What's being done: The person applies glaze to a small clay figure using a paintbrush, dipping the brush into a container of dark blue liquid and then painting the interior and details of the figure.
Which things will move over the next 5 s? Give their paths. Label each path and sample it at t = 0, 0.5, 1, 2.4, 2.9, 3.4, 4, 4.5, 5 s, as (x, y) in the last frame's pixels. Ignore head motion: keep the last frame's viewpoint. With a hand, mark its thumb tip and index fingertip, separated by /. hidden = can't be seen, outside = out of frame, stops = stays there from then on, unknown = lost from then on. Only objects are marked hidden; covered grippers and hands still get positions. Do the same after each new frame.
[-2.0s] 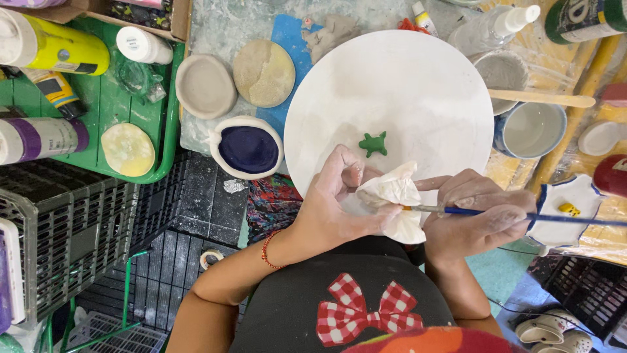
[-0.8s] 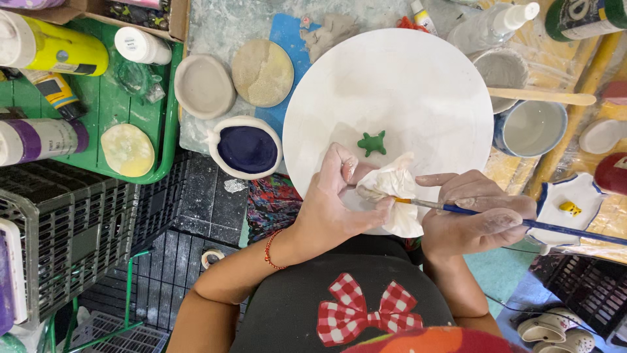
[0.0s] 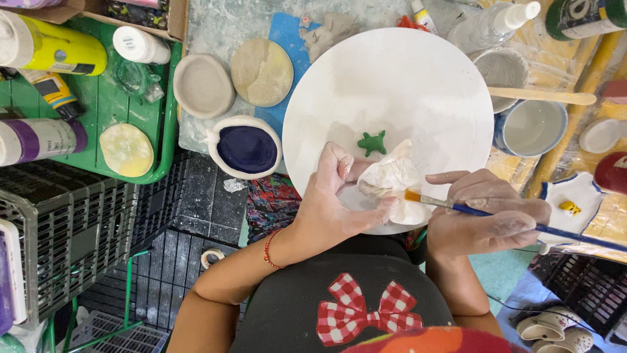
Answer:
blue-handled paintbrush: (504, 220) (502, 217) (505, 216) (496, 210) (498, 200) (465, 179) (458, 174) (445, 169) (465, 175)
crumpled white tissue: (394, 181) (403, 181) (400, 192) (385, 196) (388, 196) (388, 199) (386, 197) (387, 190) (387, 187)
left hand: (390, 203)/(350, 175) (389, 220)/(357, 175) (390, 219)/(383, 146) (391, 213)/(392, 182) (393, 217)/(397, 184) (389, 219)/(393, 192) (388, 215)/(393, 186) (390, 211)/(394, 181) (389, 205)/(393, 173)
right hand: (526, 219)/(501, 198) (513, 205)/(497, 200) (534, 206)/(507, 200) (502, 195)/(491, 200) (512, 183)/(491, 188) (480, 153)/(459, 175) (475, 144)/(452, 170) (478, 137)/(445, 167) (483, 153)/(456, 177)

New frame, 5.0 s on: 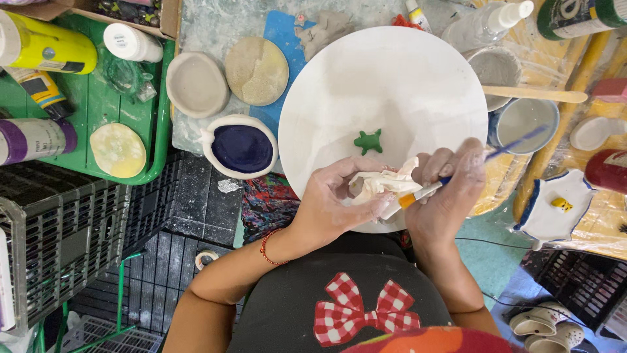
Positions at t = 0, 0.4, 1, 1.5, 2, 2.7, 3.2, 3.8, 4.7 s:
blue-handled paintbrush: (460, 173) (479, 184) (464, 174) (449, 168) (443, 167) (494, 213) (478, 216) (490, 201) (461, 166)
right hand: (479, 151)/(452, 175) (482, 173)/(467, 183) (474, 159)/(454, 170) (466, 146)/(444, 168) (463, 143)/(439, 163) (497, 197)/(483, 198) (466, 204)/(476, 196) (493, 186)/(483, 189) (473, 145)/(451, 164)

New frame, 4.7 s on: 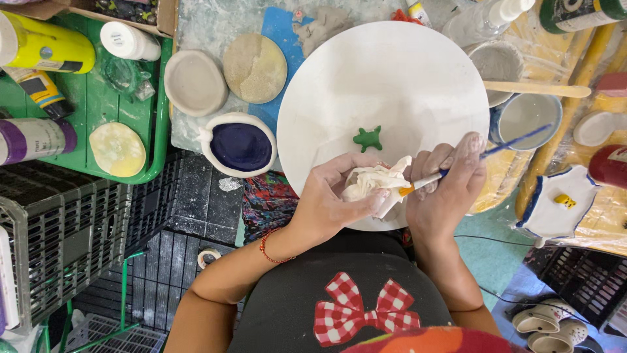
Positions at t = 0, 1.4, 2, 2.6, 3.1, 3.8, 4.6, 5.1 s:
blue-handled paintbrush: (462, 164) (491, 198) (468, 167) (442, 163) (448, 167) (462, 175) (437, 169) (501, 201)
crumpled white tissue: (378, 182) (378, 182) (381, 184) (388, 186) stops
left hand: (382, 199)/(382, 169) (387, 202)/(387, 168) (382, 195)/(385, 169) (388, 205)/(393, 172) (388, 209)/(394, 174) (391, 209)/(395, 169) (390, 208)/(394, 178) (387, 204)/(390, 173)
right hand: (475, 143)/(452, 162) (474, 182)/(468, 186) (486, 145)/(455, 170) (459, 138)/(438, 165) (469, 140)/(443, 166) (477, 151)/(450, 170) (453, 136)/(432, 165) (533, 197)/(502, 172)

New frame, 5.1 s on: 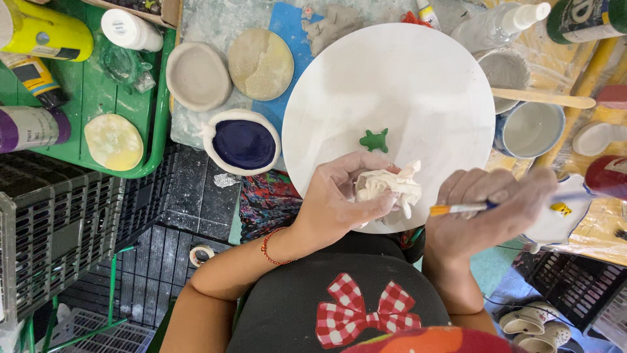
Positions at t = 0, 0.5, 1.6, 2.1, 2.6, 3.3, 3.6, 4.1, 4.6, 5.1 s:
blue-handled paintbrush: (505, 204) (507, 231) (472, 150) (451, 146) (459, 150) (430, 160) (444, 165) (490, 182) (444, 159) (451, 160)
right hand: (537, 201)/(507, 175) (526, 228)/(502, 209) (453, 156)/(444, 158) (440, 154)/(431, 164) (441, 158)/(430, 165) (429, 158)/(414, 170) (443, 164)/(429, 173) (465, 185)/(452, 192) (448, 159)/(427, 172) (447, 161)/(430, 172)

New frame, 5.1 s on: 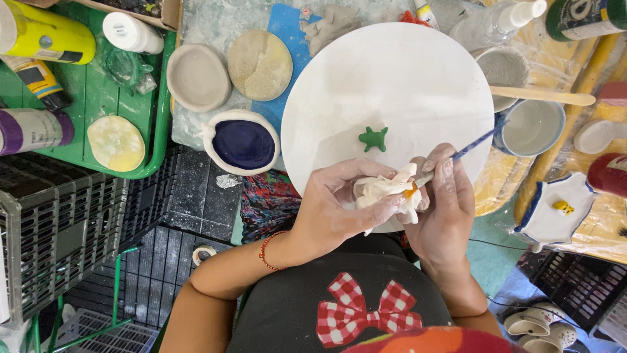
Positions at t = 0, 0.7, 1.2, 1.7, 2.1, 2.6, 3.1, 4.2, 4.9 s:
blue-handled paintbrush: (451, 160) (495, 182) (496, 187) (494, 202) (493, 193) (491, 200) (488, 210) (513, 227) (443, 235)
left hand: (391, 208)/(396, 179) (387, 209)/(386, 180) (383, 205)/(383, 179) (390, 203)/(388, 177) (382, 193)/(389, 176) (387, 194)/(388, 181) (388, 197)/(389, 182) (373, 170)/(392, 165) (373, 172)/(396, 161)
right hand: (447, 161)/(429, 172) (443, 181)/(442, 182) (458, 185)/(457, 184) (444, 196)/(455, 186) (445, 187)/(450, 183) (434, 192)/(445, 183) (430, 197)/(445, 186) (489, 215)/(485, 197) (395, 204)/(429, 226)

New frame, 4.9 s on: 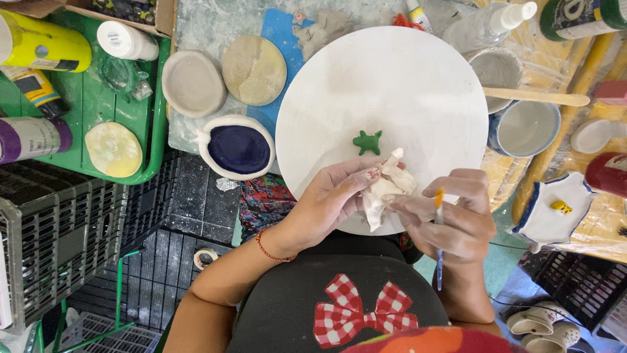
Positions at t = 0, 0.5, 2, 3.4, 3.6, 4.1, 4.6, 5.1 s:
blue-handled paintbrush: (439, 235) (470, 250) (479, 202) (508, 216) (500, 223) (503, 243) (497, 244) (503, 231)
crumpled white tissue: (387, 187) (390, 187) (388, 208) (388, 202) (387, 204) (382, 199) (385, 202) (387, 205)
left hand: (368, 173)/(391, 162) (383, 201)/(393, 168) (385, 227)/(395, 199) (390, 214)/(398, 188) (391, 214)/(399, 192) (385, 206)/(390, 185) (390, 211)/(400, 185) (388, 214)/(398, 190)
right hand: (391, 205)/(424, 226) (499, 268)/(436, 218) (530, 188)/(461, 201) (484, 189)/(564, 193) (539, 223)/(468, 213) (534, 239)/(476, 221) (514, 231)/(467, 220) (523, 219)/(473, 216)

